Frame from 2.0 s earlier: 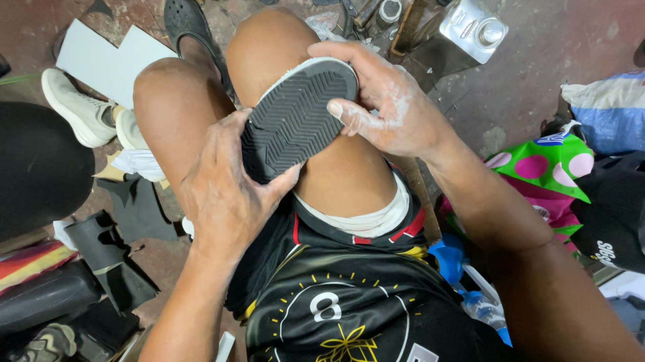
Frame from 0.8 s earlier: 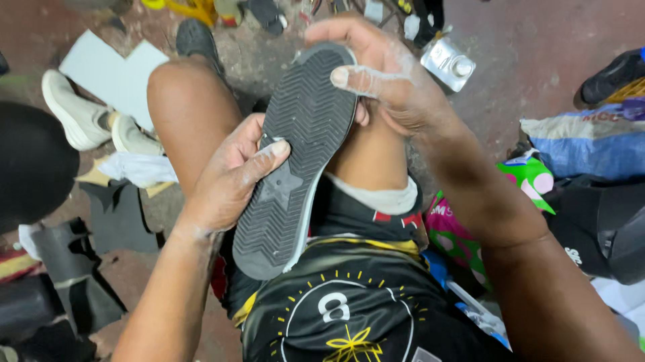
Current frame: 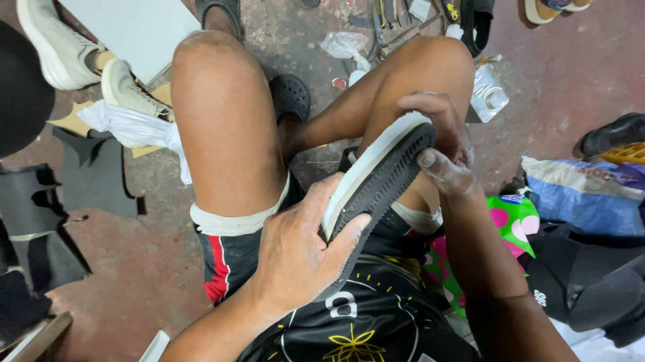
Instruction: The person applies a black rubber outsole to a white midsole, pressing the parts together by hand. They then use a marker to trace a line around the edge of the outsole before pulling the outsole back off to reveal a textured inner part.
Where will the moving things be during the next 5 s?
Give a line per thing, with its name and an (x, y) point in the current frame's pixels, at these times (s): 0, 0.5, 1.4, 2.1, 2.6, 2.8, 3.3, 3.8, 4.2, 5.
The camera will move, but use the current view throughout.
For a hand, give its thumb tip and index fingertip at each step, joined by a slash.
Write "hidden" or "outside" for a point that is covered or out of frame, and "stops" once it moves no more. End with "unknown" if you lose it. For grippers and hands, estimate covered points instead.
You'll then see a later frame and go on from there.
black rubber outsole with white midsole: (368, 196) (349, 194) (342, 209) (327, 171) (318, 113) (327, 109) (330, 162) (334, 161) (325, 150) (303, 155)
left hand: (365, 221)/(344, 171) (344, 214)/(321, 157) (322, 226)/(293, 174) (317, 167)/(301, 117) (316, 117)/(261, 67) (328, 118)/(275, 58) (235, 86)/(341, 53) (266, 88)/(338, 63) (253, 108)/(326, 87) (238, 154)/(311, 73)
right hand: (424, 159)/(408, 107) (395, 154)/(384, 117) (369, 170)/(361, 118) (393, 95)/(358, 70) (331, 183)/(333, 149) (338, 187)/(337, 150) (362, 230)/(337, 172) (363, 217)/(333, 175) (372, 193)/(338, 174) (353, 219)/(328, 166)

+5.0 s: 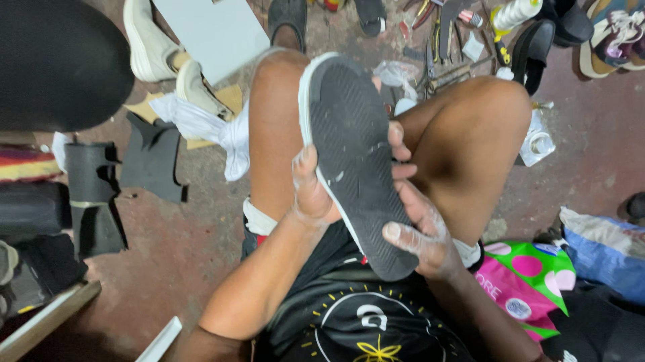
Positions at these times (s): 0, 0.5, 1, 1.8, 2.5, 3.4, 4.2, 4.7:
black rubber outsole with white midsole: (356, 166) (363, 193) (360, 187) (358, 165) (369, 165) (381, 143) (341, 115) (338, 111)
left hand: (309, 152)/(375, 98) (322, 157)/(328, 99) (318, 118)/(323, 93) (359, 171)/(335, 123) (340, 137)/(344, 112) (342, 146)/(362, 111) (335, 137)/(337, 105) (348, 149)/(335, 99)
right hand: (391, 231)/(371, 182) (377, 251)/(381, 207) (380, 248)/(379, 204) (376, 231)/(394, 188) (387, 219)/(385, 191) (410, 198)/(387, 152) (417, 149)/(356, 146) (345, 217)/(389, 144)

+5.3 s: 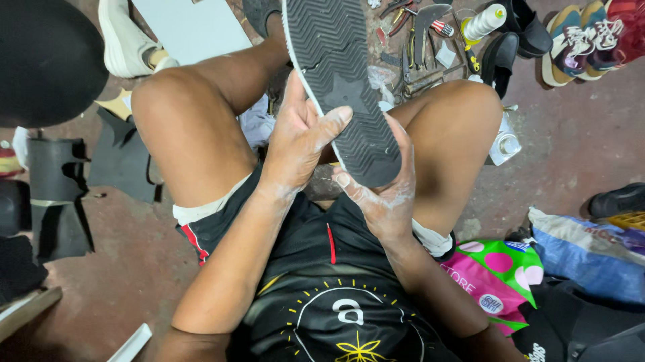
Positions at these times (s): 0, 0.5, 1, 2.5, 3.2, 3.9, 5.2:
black rubber outsole with white midsole: (338, 75) (334, 72) (340, 83) (376, 121) (385, 153) (355, 149) (347, 151)
left hand: (348, 113)/(331, 59) (343, 107)/(326, 54) (346, 124)/(334, 62) (324, 90)/(379, 59) (304, 196)/(303, 58) (319, 182)/(328, 90) (325, 185)/(337, 102)
right hand: (328, 163)/(378, 96) (340, 172)/(382, 110) (381, 164)/(372, 117) (369, 203)/(422, 157) (436, 205)/(450, 137) (390, 195)/(394, 123) (385, 189)/(380, 134)

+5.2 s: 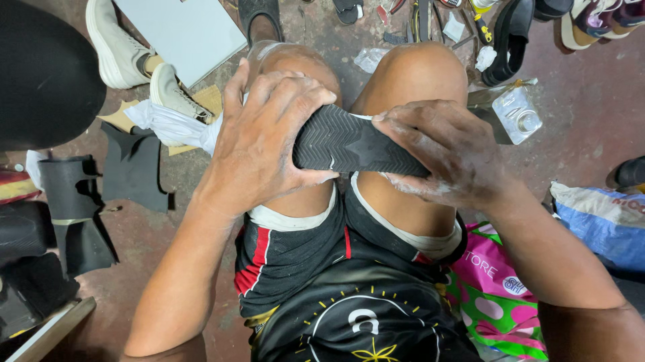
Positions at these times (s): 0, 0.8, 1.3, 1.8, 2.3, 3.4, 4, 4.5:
black rubber outsole with white midsole: (348, 144) (363, 140) (364, 142) (365, 143) (354, 153) (348, 145) (322, 144) (325, 141)
left hand: (329, 181)/(330, 94) (330, 175)/(336, 100) (332, 171)/(323, 110) (337, 169)/(322, 112) (327, 183)/(311, 116) (334, 177)/(330, 104) (289, 177)/(305, 81) (291, 180)/(308, 80)
right hand: (392, 178)/(381, 122) (410, 188)/(456, 105) (413, 181)/(449, 131) (424, 171)/(447, 133) (415, 184)/(439, 134) (352, 185)/(345, 120) (363, 178)/(351, 123) (358, 176)/(354, 121)

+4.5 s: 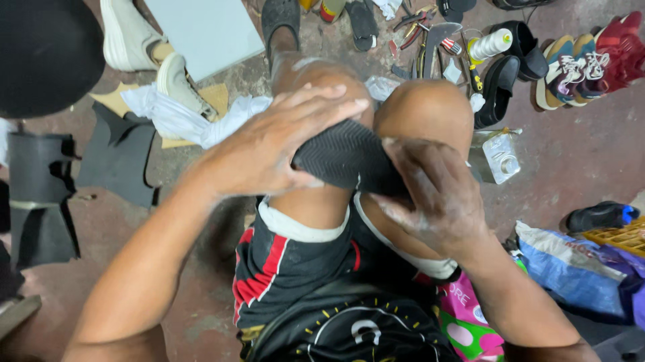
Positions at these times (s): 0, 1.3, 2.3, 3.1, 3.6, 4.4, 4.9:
black rubber outsole with white midsole: (358, 159) (380, 162) (361, 180) (363, 180) (358, 179) (359, 166) (359, 172)
left hand: (315, 191)/(360, 102) (343, 194)/(348, 95) (331, 208)/(386, 130) (341, 210)/(383, 134) (321, 205)/(379, 124) (273, 115)/(321, 64) (331, 207)/(375, 128)
right hand: (378, 196)/(391, 146) (395, 197)/(403, 154) (369, 208)/(385, 155) (368, 208)/(384, 155) (370, 209)/(383, 157) (376, 200)/(382, 152) (373, 203)/(382, 153)

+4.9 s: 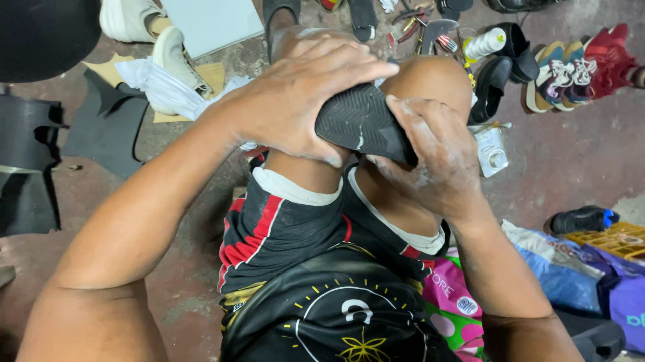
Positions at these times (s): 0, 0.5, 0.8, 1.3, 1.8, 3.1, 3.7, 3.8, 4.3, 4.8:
black rubber outsole with white midsole: (367, 121) (368, 121) (367, 123) (371, 122) (375, 123) (390, 123) (393, 115) (393, 116) (382, 120) (405, 127)
left hand: (333, 160)/(389, 69) (348, 151)/(384, 79) (351, 154)/(380, 81) (352, 156)/(380, 78) (356, 157)/(381, 79) (351, 145)/(366, 78) (347, 140)/(369, 77) (349, 141)/(369, 77) (349, 146)/(371, 78) (367, 155)/(380, 82)
right hand: (376, 159)/(392, 100) (374, 157)/(390, 97) (373, 158)/(390, 97) (371, 159)/(395, 94) (373, 159)/(400, 93) (438, 173)/(472, 113) (435, 162)/(481, 102) (433, 165)/(477, 104) (485, 145)/(477, 124) (458, 149)/(441, 137)

